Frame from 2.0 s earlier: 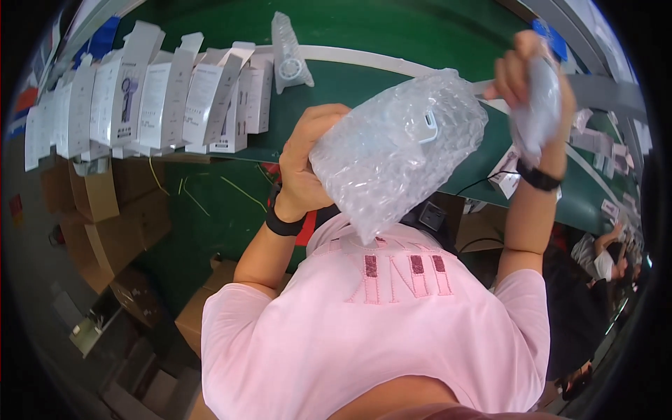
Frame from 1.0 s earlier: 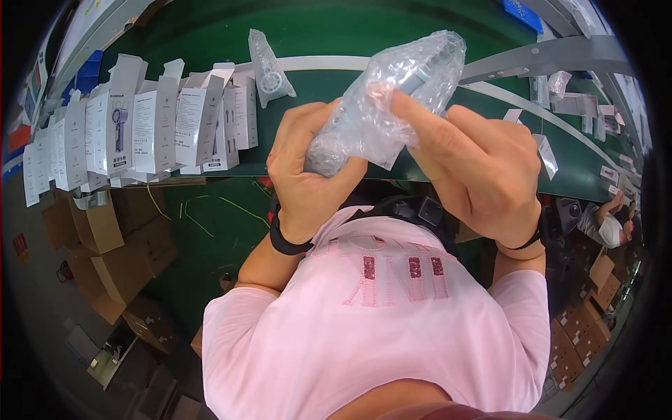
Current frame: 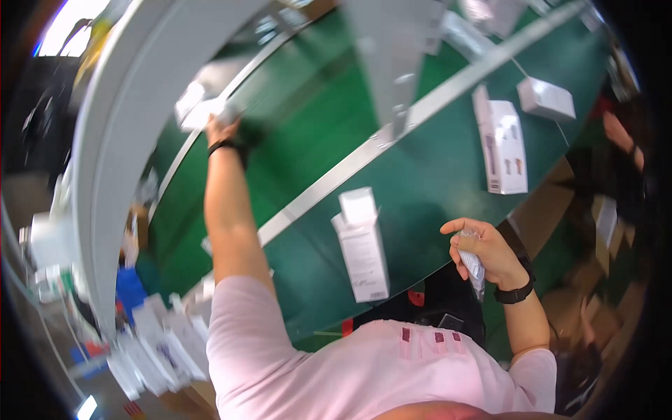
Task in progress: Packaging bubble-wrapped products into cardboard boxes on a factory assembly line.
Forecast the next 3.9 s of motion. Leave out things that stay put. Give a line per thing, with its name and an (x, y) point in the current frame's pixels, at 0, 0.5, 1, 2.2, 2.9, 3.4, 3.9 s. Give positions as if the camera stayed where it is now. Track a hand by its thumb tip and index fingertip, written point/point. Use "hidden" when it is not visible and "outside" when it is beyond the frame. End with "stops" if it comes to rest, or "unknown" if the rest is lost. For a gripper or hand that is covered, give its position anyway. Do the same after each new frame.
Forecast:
bubble-wrapped blue fan: (210, 111) (251, 83) (251, 83) hidden hidden hidden hidden
small plastic accessory packet: (472, 262) (538, 224) hidden (633, 192) (494, 381) (529, 142) (533, 177)
bubble-wrapped blue fan: (465, 37) (465, 37) (465, 37) (555, 188) (418, 412) (259, 194) hidden
white fan box: hidden (428, 25) (312, 120) (451, 184) stops
left hand: (204, 113)/(214, 108) (372, 50)/(336, 26) (283, 104)/(281, 98) (511, 221)/(477, 159) (406, 384)/(462, 293) (263, 194)/(277, 184) (217, 89)/(218, 89)
right hand: (454, 239)/(447, 234) (514, 215)/(507, 210) (524, 84)/(532, 66) (595, 218)/(590, 157) (465, 373)/(406, 406) (505, 139)/(494, 93) (525, 174)/(524, 151)

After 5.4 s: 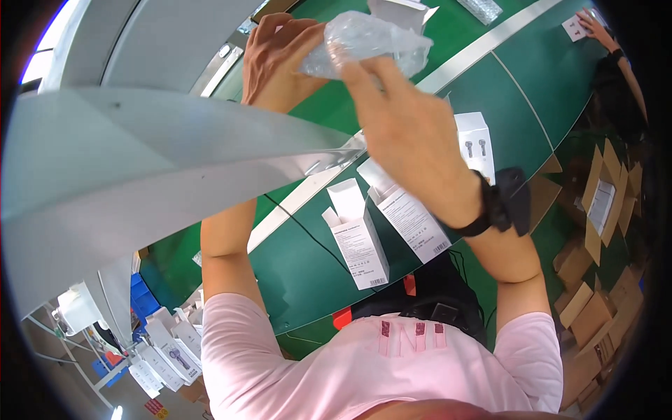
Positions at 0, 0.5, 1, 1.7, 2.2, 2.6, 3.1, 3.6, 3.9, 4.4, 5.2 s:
small plastic accessory packet: hidden hidden hidden hidden hidden hidden hidden hidden hidden (336, 224) (308, 250)
bubble-wrapped blue fan: (368, 47) (349, 53) (332, 40) (186, 122) (168, 137) hidden hidden hidden hidden hidden hidden
white fan box: (402, 18) (402, 18) (380, 44) (347, 84) (365, 60) (491, 191) (408, 183) (408, 163) (421, 212) (325, 261) (296, 287)
bubble-wrapped blue fan: hidden hidden hidden (235, 268) (235, 268) (235, 268) (235, 268) (235, 268) (229, 251) (252, 246) (251, 339)
left hand: (328, 64)/(327, 31) (317, 71)/(316, 38) (322, 81)/(312, 48) (199, 120)/(213, 111) (186, 116)/(190, 110) (199, 91)/(206, 85) (242, 149)/(224, 135) (273, 262)/(240, 277) (247, 238)/(224, 248) (281, 249)/(252, 250) (287, 346)/(268, 327)
right hand: (367, 99)/(340, 59) (395, 98)/(358, 41) (368, 84)/(328, 24) (366, 33)/(384, 14) (399, 38)/(425, 52) (513, 163)/(513, 149) (399, 132)/(403, 125) (409, 110)/(422, 96) (409, 141)/(414, 136) (293, 215)/(302, 217) (273, 246)/(288, 246)

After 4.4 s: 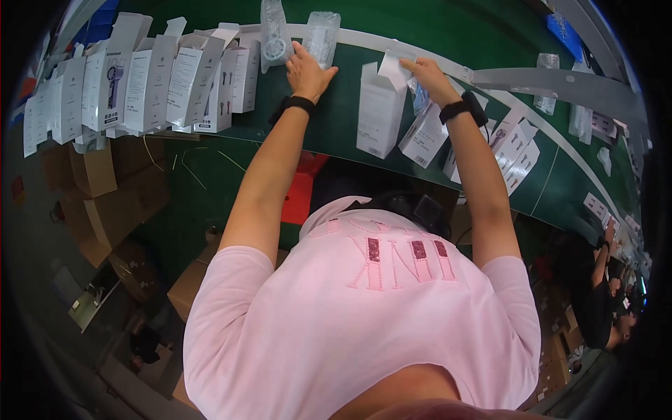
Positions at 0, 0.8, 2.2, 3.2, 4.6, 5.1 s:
small plastic accessory packet: (422, 98) (420, 91) hidden (413, 210) hidden hidden
white fan box: (380, 110) (367, 103) (369, 112) stops
white fan box: (425, 136) (425, 136) (425, 143) hidden (430, 181) (410, 217)
bubble-wrapped blue fan: (320, 40) (279, 108) (320, 93) (332, 193) (508, 124) (451, 177)
left hand: (330, 68)/(304, 44) (300, 149)/(293, 115) (322, 121)/(314, 100) (324, 181)/(375, 139) (441, 115)/(452, 115) (433, 141)/(456, 172)
right hand: (401, 59)/(400, 67) (393, 58)/(397, 71) (435, 126)/(438, 115) (370, 195)/(365, 158) (550, 111)/(539, 92) (464, 182)/(474, 164)

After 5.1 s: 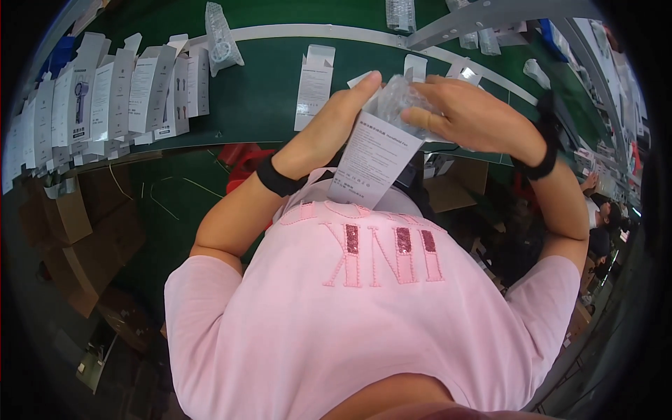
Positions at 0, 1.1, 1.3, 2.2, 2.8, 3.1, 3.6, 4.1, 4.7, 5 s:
white fan box: (373, 157) (351, 140) (337, 123) (402, 125) (509, 129) (521, 95) (521, 95) (521, 95) (521, 95) hidden
bubble-wrapped blue fan: (399, 103) (360, 83) (354, 80) hidden hidden hidden hidden hidden hidden hidden
bubble-wrapped blue fan: (400, 14) (400, 14) (400, 14) (400, 14) outside (387, 22) (367, 66) (380, 75) outside outside
bubble-wrapped blue fan: (488, 40) (488, 40) (488, 40) (488, 40) (488, 40) (488, 40) (488, 40) (488, 40) (431, 5) outside
left hand: (372, 72)/(404, 103) (349, 100)/(366, 80) (343, 116)/(322, 50) (401, 112)/(399, 78) outside (360, 41)/(371, 21) (315, 79)/(381, 73) (343, 59)/(387, 67) (231, 61)/(230, 50) (244, 113)/(241, 100)
right hand: (413, 104)/(420, 94) (372, 120)/(356, 123) (443, 52)/(433, 20) (413, 127)/(412, 93) (516, 147)/(509, 150) (518, 96)/(532, 89) (392, 118)/(402, 90) (412, 77)/(429, 35) outside outside

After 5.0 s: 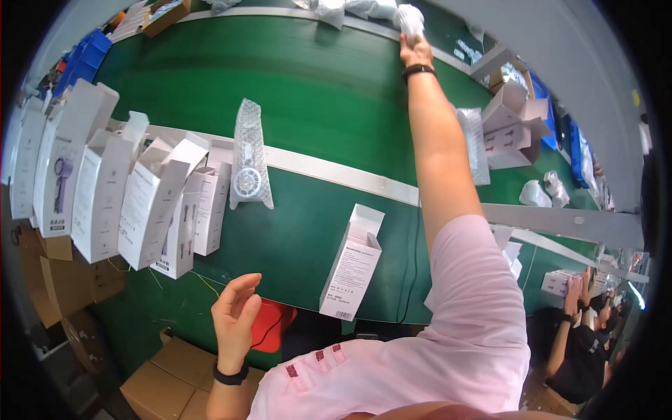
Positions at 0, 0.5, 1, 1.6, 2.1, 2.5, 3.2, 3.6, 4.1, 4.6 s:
bubble-wrapped blue fan: (410, 23) hidden hidden hidden hidden hidden hidden (352, 10) hidden hidden
bubble-wrapped blue fan: (472, 145) (431, 136) (403, 142) (383, 174) (345, 250) (310, 252) (326, 278) (338, 213) outside hidden
bubble-wrapped blue fan: (484, 146) (461, 127) (461, 141) (474, 199) (415, 220) (395, 247) (416, 206) (346, 160) outside hidden
bubble-wrapped fan with round grille: (250, 155) (250, 155) (250, 155) (250, 155) (250, 155) (250, 155) (250, 155) (250, 155) (245, 142) (288, 191)
left hand: (269, 295)/(267, 272) (429, 138)/(438, 134) (400, 165)/(401, 135) (359, 211)/(373, 142) (349, 253)/(371, 191) (352, 252)/(361, 203) (361, 303)/(391, 219) (307, 141)/(350, 155) (286, 182)/(268, 146) (290, 235)/(294, 199)
right hand: (436, 30)/(432, 26) (454, 148)/(480, 138) (469, 144)/(488, 135) (522, 197)/(551, 133) (422, 225)/(474, 153) (411, 331)/(410, 337) (472, 320)/(481, 113) (331, 145)/(323, 148) outside (377, 24)/(390, 13)

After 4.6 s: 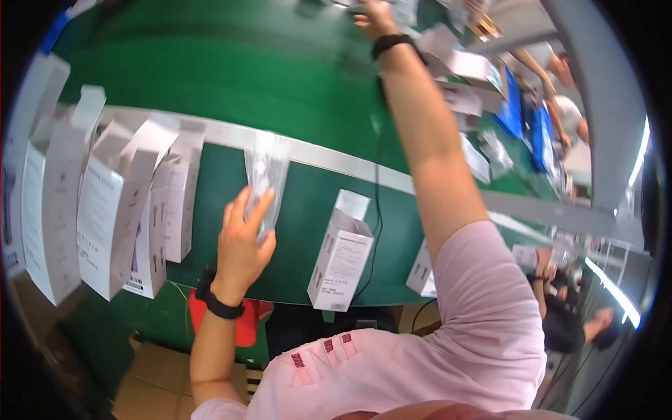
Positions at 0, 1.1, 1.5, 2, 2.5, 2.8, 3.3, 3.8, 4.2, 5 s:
bubble-wrapped fan with round grille: (265, 184) (288, 234) stops
white fan box: (446, 50) (415, 198) (388, 285) stops
white fan box: (460, 103) (438, 256) (435, 279) stops
bubble-wrapped blue fan: (475, 160) (475, 160) (475, 160) (446, 149) (537, 283) (538, 308) (532, 321) (422, 259) (394, 255) (385, 265)
bubble-wrapped blue fan: (496, 152) (496, 152) (496, 152) (449, 119) (536, 244) (572, 372) (515, 360) (535, 306) (547, 322) (511, 345)
left hand: (268, 232)/(271, 193) (412, 194)/(378, 142) (415, 235)/(402, 196) (411, 153)/(417, 134) (466, 280)/(495, 237) (464, 301)/(502, 257) (447, 343)/(457, 300) (398, 281)/(387, 239) (377, 262)/(376, 220) (462, 364)/(462, 323)
right hand: (352, 6)/outside (423, 274)/(417, 252) (502, 229)/(511, 211) (445, 133)/(451, 114) (527, 232)/(533, 209) (548, 353)/(572, 321) (487, 351)/(528, 344) (562, 288)/(532, 217) (558, 288)/(551, 265) (557, 312)/(505, 213)

